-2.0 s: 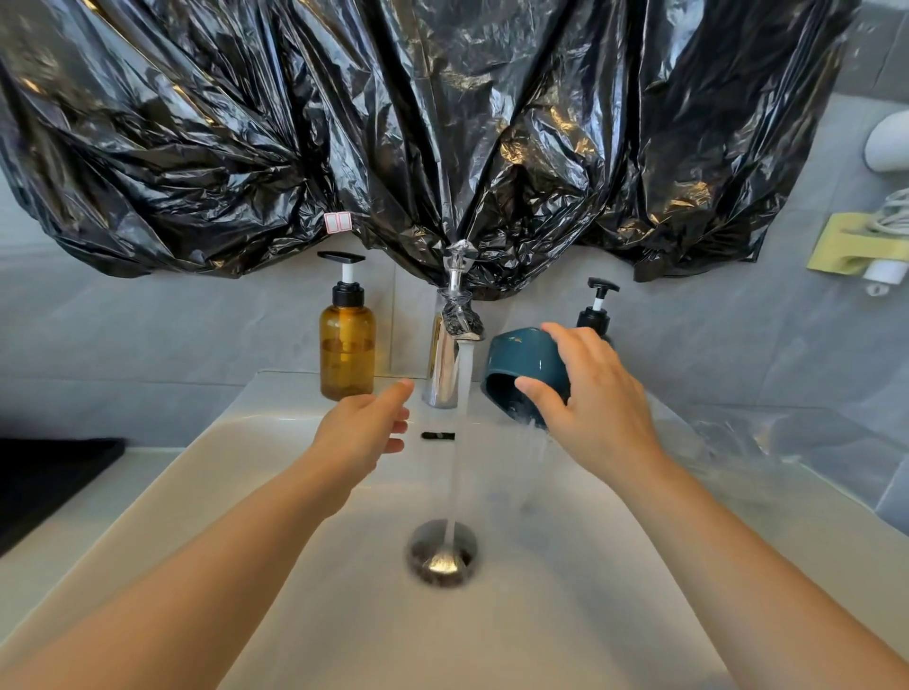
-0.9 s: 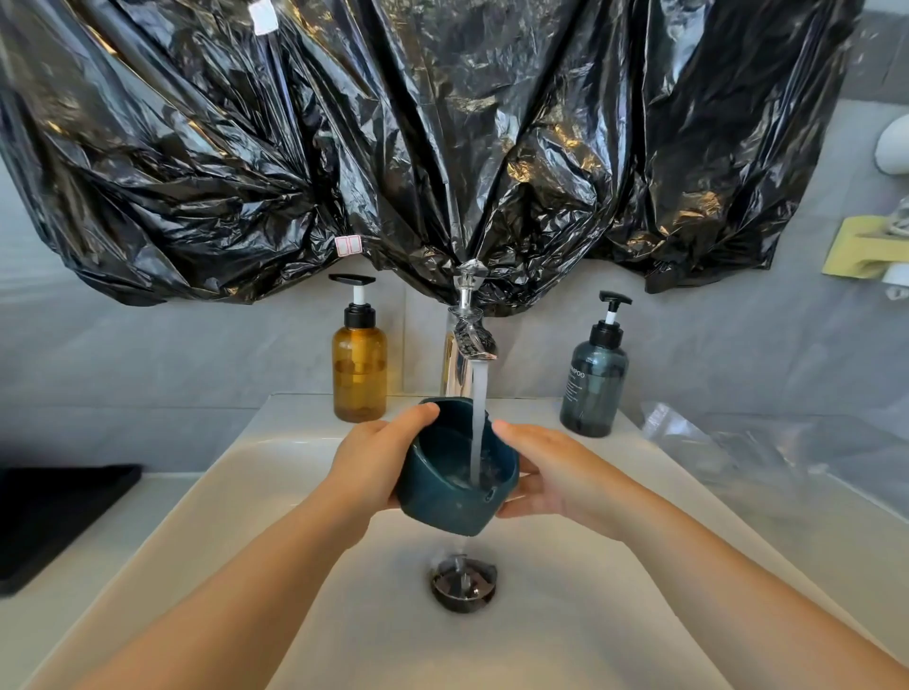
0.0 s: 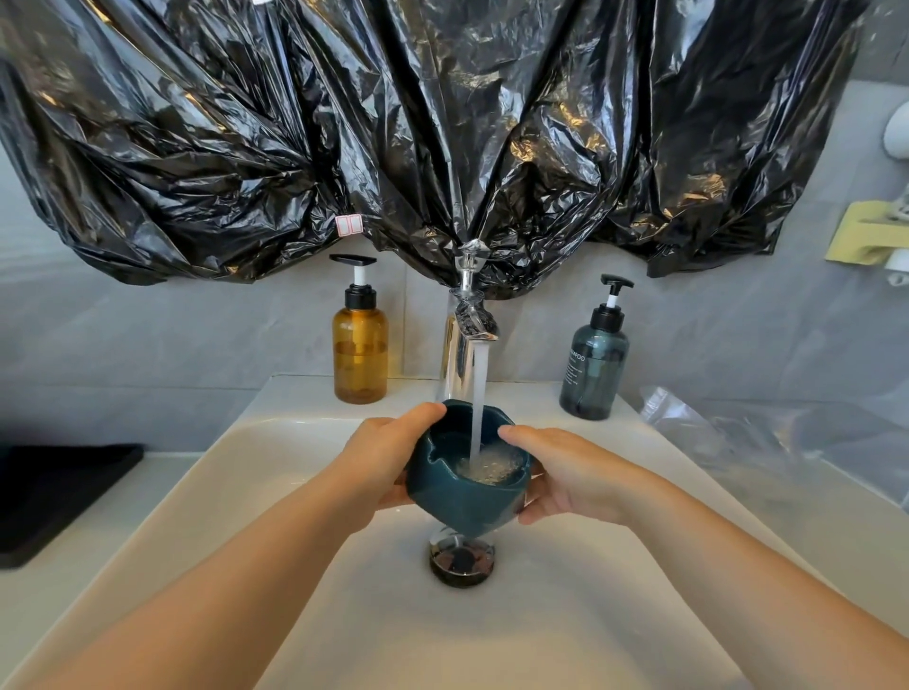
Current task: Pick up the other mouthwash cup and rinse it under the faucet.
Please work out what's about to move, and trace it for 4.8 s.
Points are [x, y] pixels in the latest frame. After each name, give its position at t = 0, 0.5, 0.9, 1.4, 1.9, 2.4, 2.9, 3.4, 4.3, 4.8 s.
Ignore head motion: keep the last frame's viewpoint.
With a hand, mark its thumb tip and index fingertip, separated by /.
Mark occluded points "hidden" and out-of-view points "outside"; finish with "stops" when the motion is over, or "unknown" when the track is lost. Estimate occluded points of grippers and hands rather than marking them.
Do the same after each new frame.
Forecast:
dark teal ceramic cup: [470, 469] [469, 459] [481, 452] [463, 470] [498, 450] [533, 386] [483, 427] [461, 459] [495, 462] [485, 458]
left hand: [446, 402]/[439, 425] [438, 412]/[437, 431] [447, 409]/[435, 445] [441, 402]/[437, 425] [408, 387]/[407, 408] [409, 391]/[413, 415] [458, 406]/[444, 426] [440, 388]/[439, 409] [480, 477]/[486, 473] [464, 451]/[471, 457]
right hand: [495, 430]/[480, 451] [497, 417]/[478, 442] [508, 422]/[488, 438] [490, 420]/[467, 465] [499, 401]/[518, 420] [508, 391]/[552, 355] [511, 382]/[498, 410] [495, 398]/[478, 442] [512, 410]/[501, 449] [521, 406]/[518, 456]

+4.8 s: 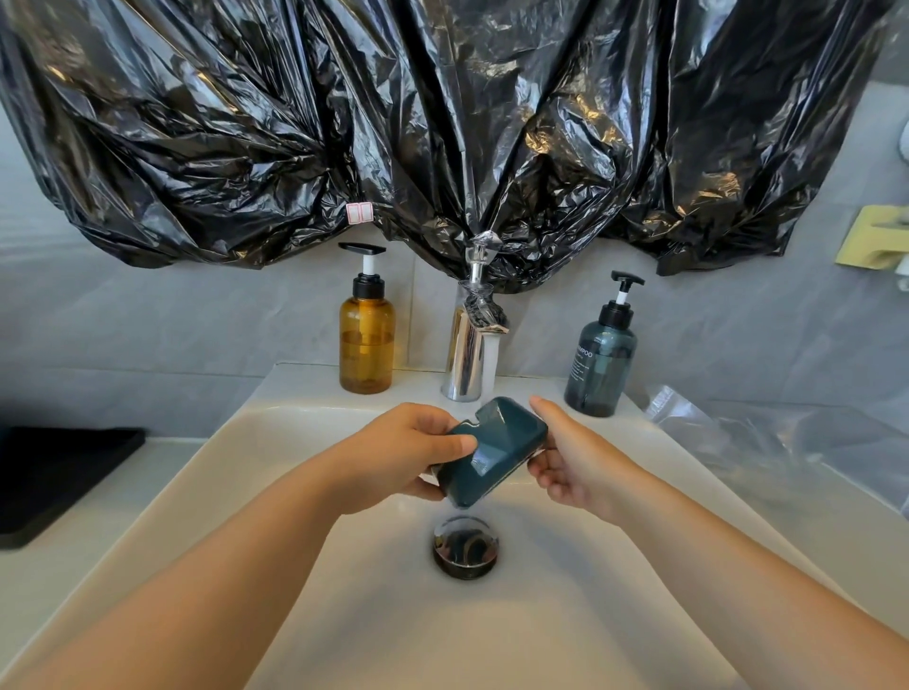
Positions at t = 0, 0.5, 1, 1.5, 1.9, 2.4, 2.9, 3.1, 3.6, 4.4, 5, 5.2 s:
dark teal ceramic cup: [491, 451] [492, 448] [494, 461] [475, 452] [481, 449] [473, 453] [471, 449] [469, 449] [471, 450] [470, 446] [473, 443] [472, 438]
left hand: [471, 444]/[478, 450] [475, 435]/[479, 446] [483, 440]/[494, 438] [464, 414]/[467, 416] [468, 420]/[477, 423] [467, 418]/[470, 417] [463, 412]/[461, 415] [462, 407]/[463, 412] [465, 403]/[472, 413] [458, 397]/[460, 408] [461, 397]/[469, 410] [464, 400]/[469, 407]
right hand: [528, 400]/[524, 451] [523, 397]/[498, 437] [524, 381]/[486, 434] [505, 389]/[483, 420] [501, 388]/[485, 425] [496, 393]/[475, 446] [495, 392]/[476, 447] [487, 394]/[474, 420] [485, 395]/[472, 428] [498, 383]/[479, 437] [500, 382]/[472, 446] [486, 396]/[472, 411]

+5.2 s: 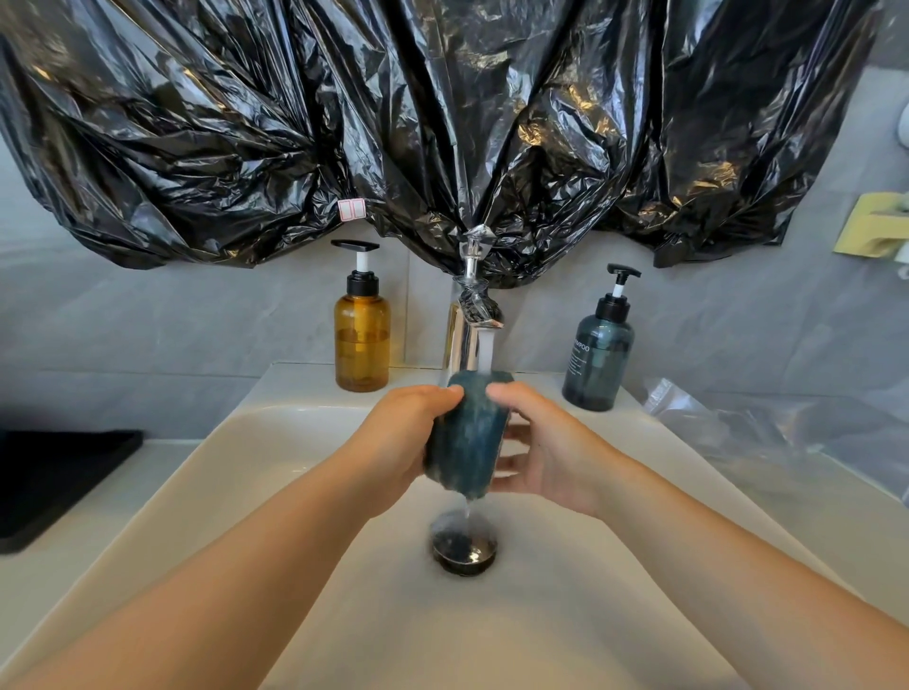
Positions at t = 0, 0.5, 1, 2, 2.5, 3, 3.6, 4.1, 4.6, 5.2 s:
dark teal ceramic cup: [469, 434] [479, 442] [494, 442] [488, 440] [497, 457] [484, 448] [445, 423] [431, 404] [469, 440] [489, 458]
left hand: [459, 397]/[465, 403] [479, 417]/[485, 428] [470, 418]/[448, 392] [438, 385]/[427, 402] [426, 385]/[417, 417] [451, 408]/[448, 437] [461, 386]/[435, 373] [453, 382]/[423, 344] [438, 393]/[434, 408] [416, 388]/[407, 410]
right hand: [482, 392]/[468, 408] [511, 374]/[471, 424] [505, 414]/[489, 406] [507, 393]/[488, 427] [512, 408]/[494, 443] [508, 402]/[480, 438] [511, 390]/[497, 440] [512, 394]/[501, 437] [501, 396]/[477, 417] [517, 418]/[494, 438]

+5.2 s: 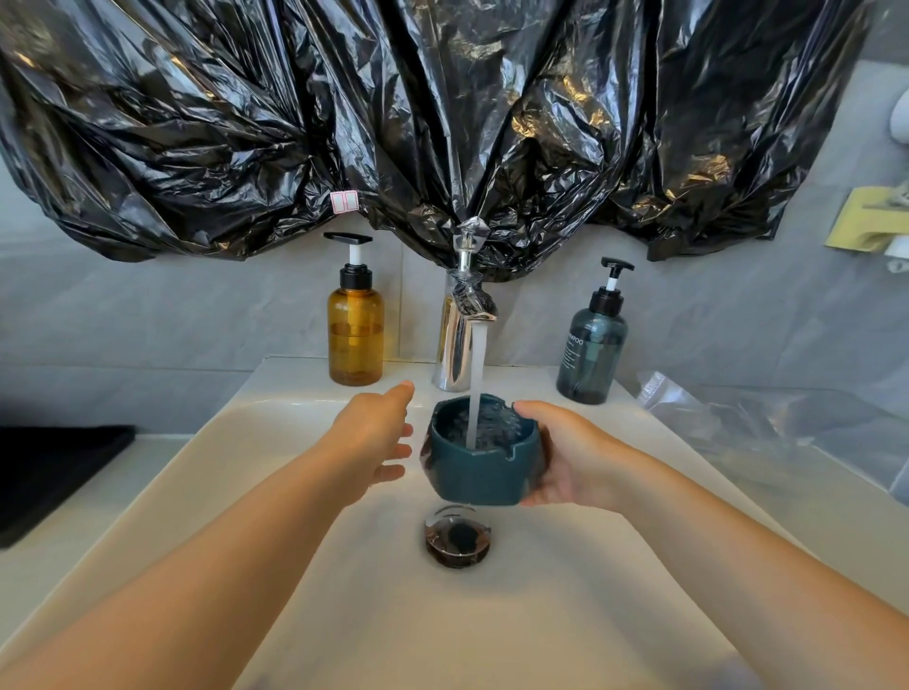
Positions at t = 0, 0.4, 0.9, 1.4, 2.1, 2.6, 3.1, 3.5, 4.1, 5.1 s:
dark teal ceramic cup: [483, 451] [473, 451] [498, 426] [474, 421] [465, 416] [454, 413] [480, 417] [463, 422] [475, 424] [467, 471]
chrome faucet lever: [470, 236] [470, 236] [470, 236] [470, 236] [470, 236] [470, 236] [470, 236] [470, 236] [470, 236] [466, 258]
left hand: [409, 381]/[401, 403] [410, 383]/[406, 402] [493, 432]/[482, 431] [444, 394]/[453, 422] [444, 392]/[450, 423] [427, 388]/[430, 415] [448, 391]/[448, 409] [431, 361]/[437, 396] [450, 387]/[443, 415] [445, 406]/[442, 436]
right hand: [510, 411]/[488, 431] [505, 410]/[483, 429] [517, 386]/[506, 404] [513, 364]/[487, 409] [494, 379]/[473, 422] [497, 377]/[470, 406] [511, 376]/[494, 401] [495, 370]/[469, 426] [519, 378]/[502, 475] [474, 282]/[459, 248]

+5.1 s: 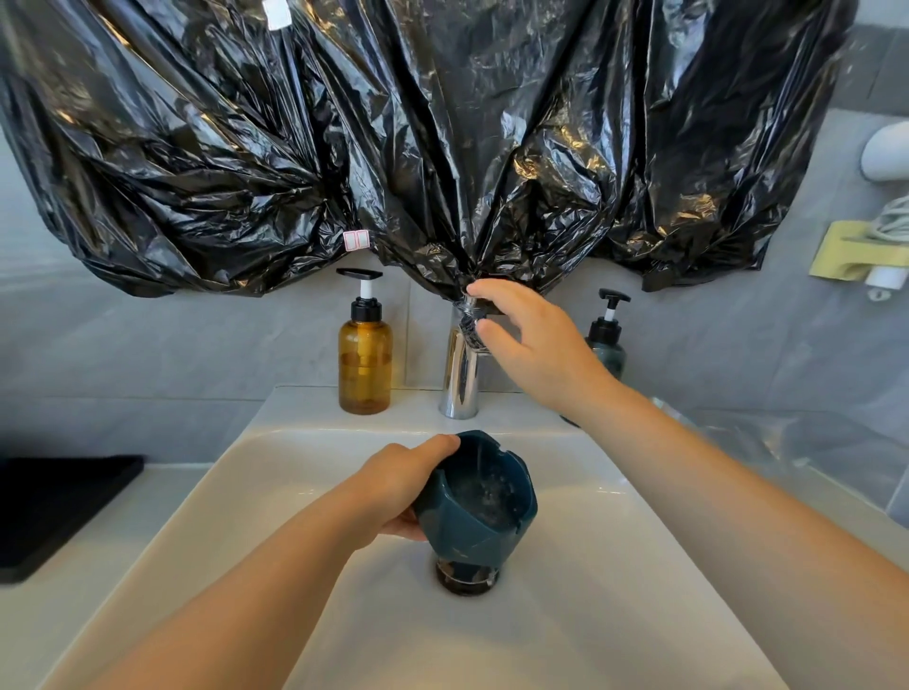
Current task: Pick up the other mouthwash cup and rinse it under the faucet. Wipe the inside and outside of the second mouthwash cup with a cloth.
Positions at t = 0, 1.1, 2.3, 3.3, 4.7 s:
dark teal ceramic cup: [476, 498] [500, 466] outside [513, 479] [497, 497]
gray cleaning cloth: hidden outside outside [679, 628] [581, 576]
left hand: [454, 435]/[450, 464] [523, 473]/[478, 435] outside [493, 412]/[475, 439] [492, 439]/[477, 472]
right hand: [481, 317]/[466, 284] [713, 502]/[695, 516] outside [632, 607]/[657, 598] [536, 490]/[566, 478]

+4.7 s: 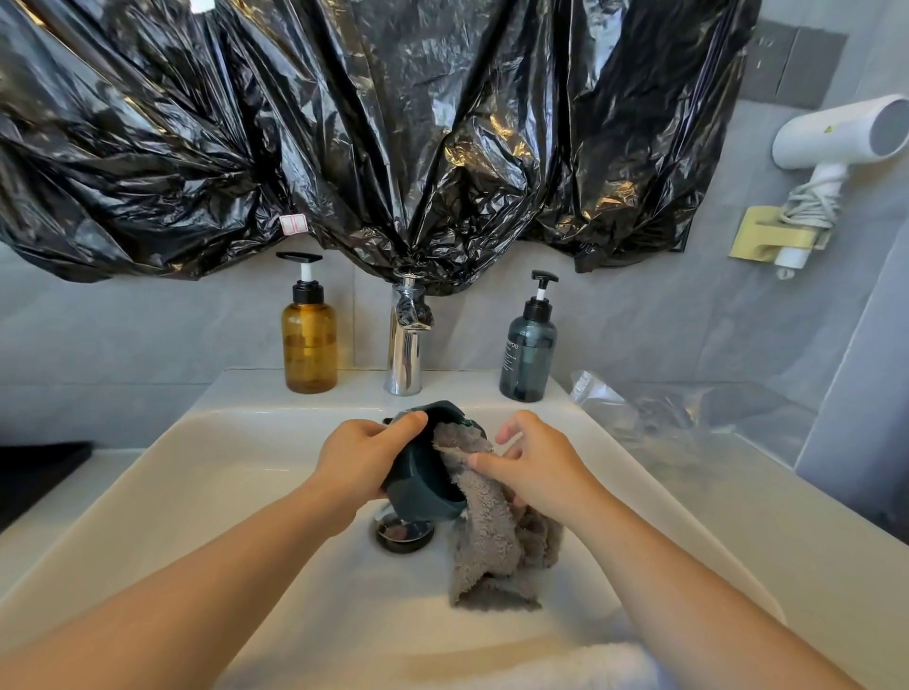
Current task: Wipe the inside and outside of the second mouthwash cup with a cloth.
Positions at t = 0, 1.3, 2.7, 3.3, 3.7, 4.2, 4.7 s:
dark teal ceramic cup: [428, 462] [423, 462] [420, 446] [421, 431] [444, 443] [454, 445] [459, 426]
gray cleaning cloth: [497, 526] [479, 552] [461, 561] [461, 536] [458, 548] [467, 534] [472, 527]
left hand: [422, 409]/[411, 441] [419, 409]/[407, 442] [403, 390]/[396, 425] [402, 385]/[397, 412] [434, 397]/[424, 412] [452, 405]/[445, 406] [466, 443]/[439, 417]
right hand: [463, 454]/[492, 443] [425, 518]/[419, 443] [424, 500]/[428, 501] [463, 426]/[480, 478] [436, 476]/[460, 475] [481, 456]/[485, 456] [483, 446]/[496, 454]

